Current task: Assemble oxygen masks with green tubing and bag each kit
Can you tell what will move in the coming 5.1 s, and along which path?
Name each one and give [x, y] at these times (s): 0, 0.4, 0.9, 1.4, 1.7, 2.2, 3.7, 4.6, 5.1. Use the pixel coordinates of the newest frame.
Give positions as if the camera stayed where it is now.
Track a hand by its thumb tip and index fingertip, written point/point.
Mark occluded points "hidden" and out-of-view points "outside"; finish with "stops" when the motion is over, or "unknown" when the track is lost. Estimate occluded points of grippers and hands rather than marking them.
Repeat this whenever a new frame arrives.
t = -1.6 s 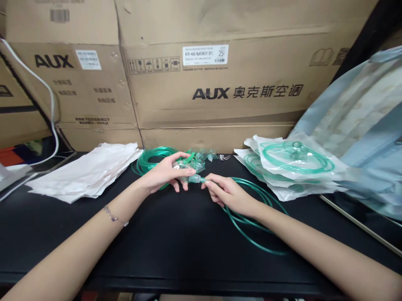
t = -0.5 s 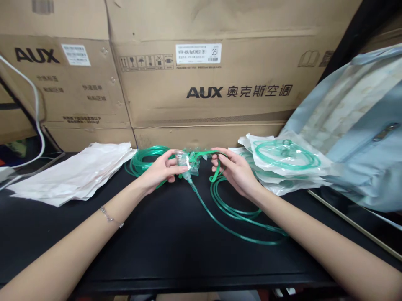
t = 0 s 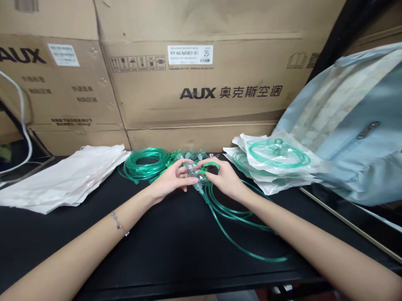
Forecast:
clear oxygen mask with green strap: [193, 172] [183, 168] [178, 165] [190, 173] [190, 175] [190, 177] [182, 178] [184, 176] [187, 175]
coiled green tubing: [234, 209] [232, 206] [232, 200] [233, 208] [234, 208] [234, 208] [216, 206] [206, 222] [207, 218]
left hand: [199, 180]/[195, 164] [188, 172]/[183, 161] [183, 168]/[177, 158] [195, 182]/[192, 165] [195, 184]/[190, 165] [195, 186]/[190, 164] [181, 183]/[187, 172] [183, 179]/[185, 171] [169, 164]/[170, 159]
right hand: [204, 173]/[198, 171] [204, 173]/[202, 158] [224, 144]/[216, 137] [199, 174]/[197, 175] [206, 176]/[192, 178] [199, 181]/[197, 186] [198, 226]/[199, 216] [211, 241]/[201, 228] [204, 184]/[204, 186]

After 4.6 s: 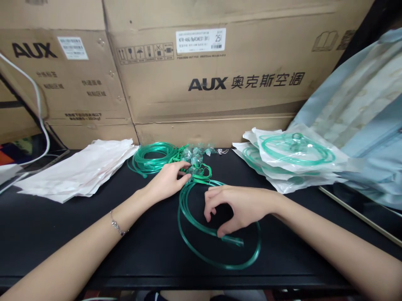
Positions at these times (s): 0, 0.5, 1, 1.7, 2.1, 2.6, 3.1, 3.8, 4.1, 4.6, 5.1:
clear oxygen mask with green strap: [192, 171] [195, 170] [195, 170] hidden hidden hidden hidden [197, 168] [197, 171] [200, 170] [201, 173]
white and clear plastic pouch: [80, 167] [80, 167] [75, 168] [197, 152] [196, 148] [215, 147] [215, 157] [232, 145] [231, 145] stops
left hand: [190, 174]/[193, 166] [176, 158]/[178, 153] [123, 151]/[126, 153] [181, 165]/[190, 165] [175, 156]/[182, 153] [205, 174]/[196, 156] [190, 167]/[192, 160] [209, 170]/[186, 170] [203, 183]/[191, 171] [207, 180]/[199, 163] [208, 186]/[207, 189]
right hand: [220, 238]/[210, 224] [213, 180]/[212, 182] [219, 168]/[213, 169] [230, 168]/[211, 159] [226, 167]/[212, 164] [215, 171]/[212, 166] [220, 172]/[211, 158] [247, 148]/[234, 143] [245, 149]/[233, 145] stops

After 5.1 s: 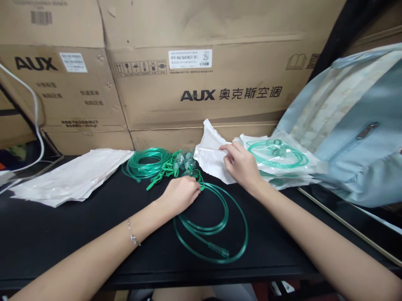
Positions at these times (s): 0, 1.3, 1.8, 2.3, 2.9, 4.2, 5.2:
clear oxygen mask with green strap: [192, 176] [195, 179] [197, 179] [198, 182] [200, 185] [185, 168] [185, 164]
coiled green tubing: [208, 218] [200, 219] [198, 224] [199, 227] [199, 231] [190, 213] [194, 201]
white and clear plastic pouch: [214, 153] [212, 154] [213, 155] [211, 155] [210, 155] [217, 131] [199, 159]
left hand: [198, 189]/[197, 192] [197, 182]/[202, 173] [196, 184]/[199, 173] unknown
right hand: [229, 156]/[218, 151] [227, 157]/[218, 152] [227, 157]/[218, 152] [226, 159]/[215, 155] [224, 160]/[215, 155] [192, 159]/[187, 157] [207, 172]/[205, 177]

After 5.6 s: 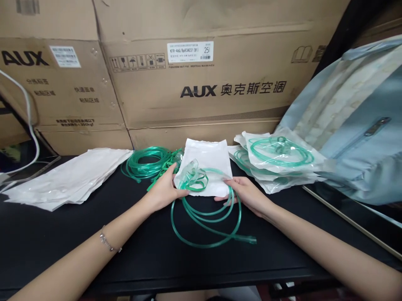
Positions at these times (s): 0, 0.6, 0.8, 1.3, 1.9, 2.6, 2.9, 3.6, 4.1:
clear oxygen mask with green strap: [191, 176] [198, 175] [197, 175] [199, 172] [198, 166] [200, 162] [215, 153] [201, 193] [200, 189]
coiled green tubing: [207, 207] [210, 205] [209, 207] [211, 199] [210, 186] [210, 177] [238, 163] [194, 180] [192, 178]
white and clear plastic pouch: [206, 166] [204, 168] [206, 169] [207, 169] [208, 169] [208, 165] [226, 153] [183, 204] [182, 204]
left hand: [191, 190]/[182, 162] [195, 192]/[187, 177] [197, 191]/[188, 178] [196, 194]/[195, 177] [201, 192]/[200, 180] [196, 174]/[197, 171] [202, 174]/[206, 165] [188, 166]/[189, 162] [183, 163]/[183, 159]
right hand: [219, 179]/[215, 185] [221, 176]/[223, 188] [224, 183]/[222, 185] [225, 176]/[222, 180] [227, 171]/[225, 180] [229, 169]/[225, 172] [250, 143]/[246, 141] [233, 94]/[225, 99] [209, 142]/[205, 138]

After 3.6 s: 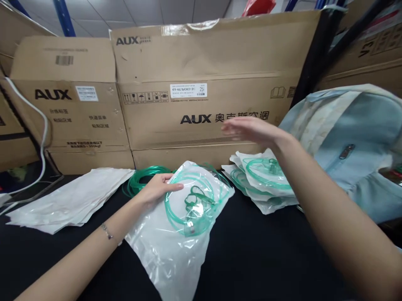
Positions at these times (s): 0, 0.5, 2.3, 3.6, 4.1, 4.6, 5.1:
clear oxygen mask with green strap: [198, 214] [195, 210] [190, 219] [188, 221] [202, 223] [196, 238] [193, 226]
coiled green tubing: [192, 201] [188, 199] [181, 210] [174, 211] [186, 216] [182, 231] [179, 218]
white and clear plastic pouch: [181, 226] [179, 225] [175, 233] [170, 232] [186, 238] [181, 250] [181, 237]
left hand: [186, 187]/[187, 183] [181, 184]/[181, 180] [177, 178]/[177, 180] [176, 179]/[169, 179] [179, 181]/[173, 185] [180, 180]/[177, 182] [171, 173]/[169, 175]
right hand: [223, 126]/[217, 128] [204, 165]/[201, 161] [207, 177]/[209, 181] [200, 166]/[194, 164] [205, 178]/[200, 175] [204, 181]/[202, 186] [198, 188]/[194, 188]

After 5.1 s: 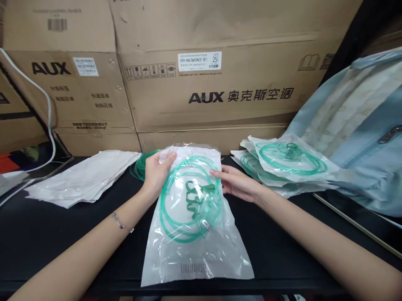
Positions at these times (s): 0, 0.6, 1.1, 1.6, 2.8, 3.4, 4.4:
clear oxygen mask with green strap: [206, 207] [208, 200] [207, 191] [211, 183] hidden [294, 143] [294, 143]
coiled green tubing: [190, 199] [193, 195] [195, 186] [199, 176] hidden [291, 145] [291, 145]
white and clear plastic pouch: [193, 217] [197, 215] [199, 200] [201, 184] hidden [302, 147] [302, 147]
left hand: [180, 154]/[178, 157] [178, 155]/[178, 156] [175, 157]/[178, 156] [181, 166]/[183, 163] [192, 168]/[192, 167] [200, 189]/[202, 180] [200, 205]/[200, 184]
right hand: [209, 170]/[204, 171] [216, 176]/[207, 172] [216, 175]/[211, 169] [218, 169]/[214, 161] unknown

